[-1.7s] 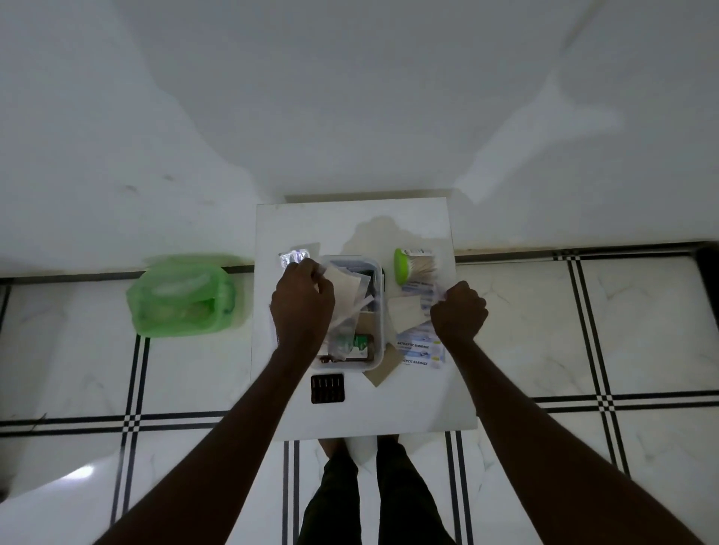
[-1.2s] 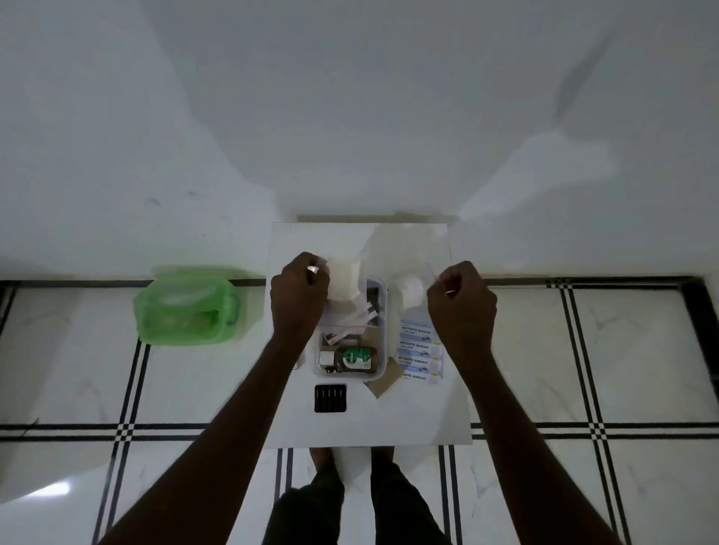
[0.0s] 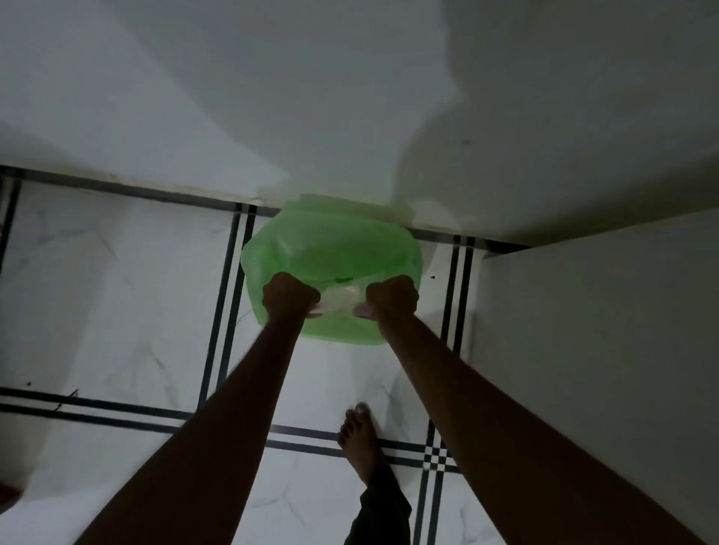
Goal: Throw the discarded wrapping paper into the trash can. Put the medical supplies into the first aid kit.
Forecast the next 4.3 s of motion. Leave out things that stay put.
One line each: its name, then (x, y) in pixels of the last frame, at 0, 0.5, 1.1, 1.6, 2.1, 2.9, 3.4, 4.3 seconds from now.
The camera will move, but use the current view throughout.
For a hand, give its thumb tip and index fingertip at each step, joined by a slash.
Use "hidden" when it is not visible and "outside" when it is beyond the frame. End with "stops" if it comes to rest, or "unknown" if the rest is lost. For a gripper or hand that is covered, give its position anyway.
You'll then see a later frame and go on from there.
left hand: (316, 299)/(307, 300) (336, 296)/(341, 297) unknown

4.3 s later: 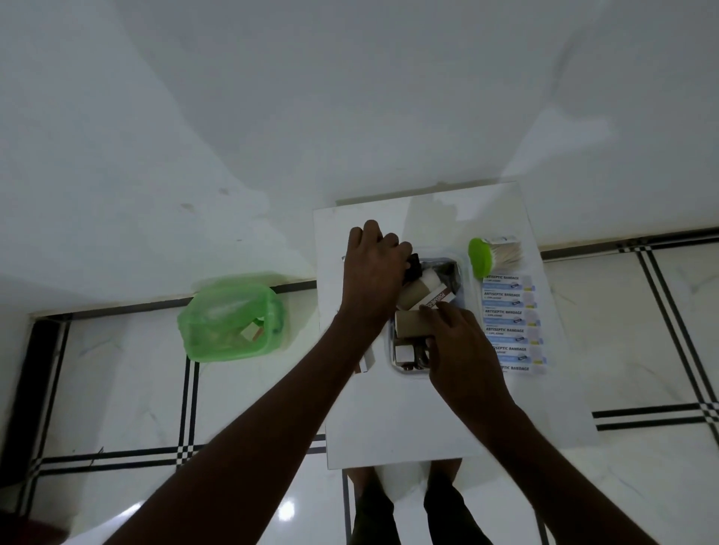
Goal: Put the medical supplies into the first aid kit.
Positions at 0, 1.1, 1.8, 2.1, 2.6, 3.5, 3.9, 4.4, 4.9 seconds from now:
cotton swab tub with green lid: (494, 256) (488, 256) (418, 283) (411, 290) (416, 288) (427, 286) (410, 283) stops
white and red ointment box: (363, 362) hidden (348, 329) (349, 325) (440, 286) (459, 283) stops
silver blister pack: (359, 272) (359, 272) (359, 272) (359, 272) (359, 272) (359, 272) (361, 268) (360, 265) (451, 303)
strip of antiseptic bandages: (512, 324) (512, 324) (512, 324) (512, 324) (512, 324) (512, 324) (512, 324) (512, 324) (502, 305)
left hand: (395, 261)/(390, 269) (393, 273)/(400, 245) (359, 346)/(347, 323) (369, 350)/(346, 324) (454, 312)/(426, 267) (408, 300)/(407, 273) (353, 267)/(345, 247) (344, 262)/(350, 254) (436, 291)/(443, 275)
right hand: (425, 357)/(428, 319) (501, 286)/(500, 236) (427, 304)/(420, 257) (418, 310)/(417, 269) (442, 287)/(449, 268) (444, 295)/(477, 245) (410, 308)/(430, 263) (386, 315)/(406, 272) (490, 304)/(514, 282)

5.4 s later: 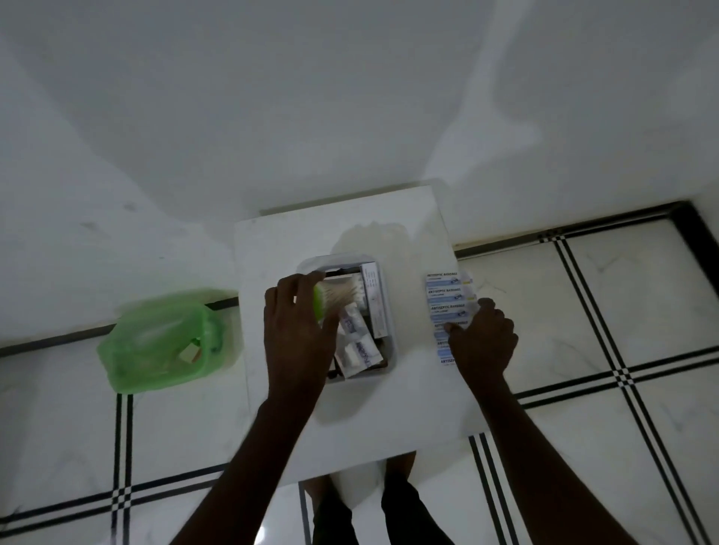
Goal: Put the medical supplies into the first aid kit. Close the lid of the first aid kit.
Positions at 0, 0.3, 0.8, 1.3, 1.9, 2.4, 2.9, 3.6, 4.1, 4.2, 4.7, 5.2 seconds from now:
strip of antiseptic bandages: (451, 316) (450, 303) (323, 321) (274, 324) (274, 324) (274, 324) hidden hidden hidden hidden hidden hidden
dark first aid kit lid: hidden hidden hidden hidden (426, 289) (368, 290) (359, 297) (347, 298) (349, 299) (348, 301) stops
left hand: (337, 309)/(321, 277) (323, 315)/(320, 279) (301, 310)/(288, 282) (304, 317)/(307, 309) (294, 310)/(300, 292) (305, 313)/(302, 300) (326, 313)/(302, 290) (305, 317)/(302, 298) (331, 348)/(314, 336) (328, 333)/(303, 315) (303, 245)/(312, 244) (308, 259)/(287, 246)
right hand: (448, 327)/(482, 311) (460, 293)/(472, 282) (362, 309)/(373, 292) (404, 311)/(406, 311) (442, 282)/(447, 267) (325, 316)/(335, 288) (396, 302)/(408, 273) (378, 306)/(398, 309) (388, 335)/(397, 334) (381, 319)/(395, 316) (373, 231)/(363, 257) (376, 245)/(372, 258)

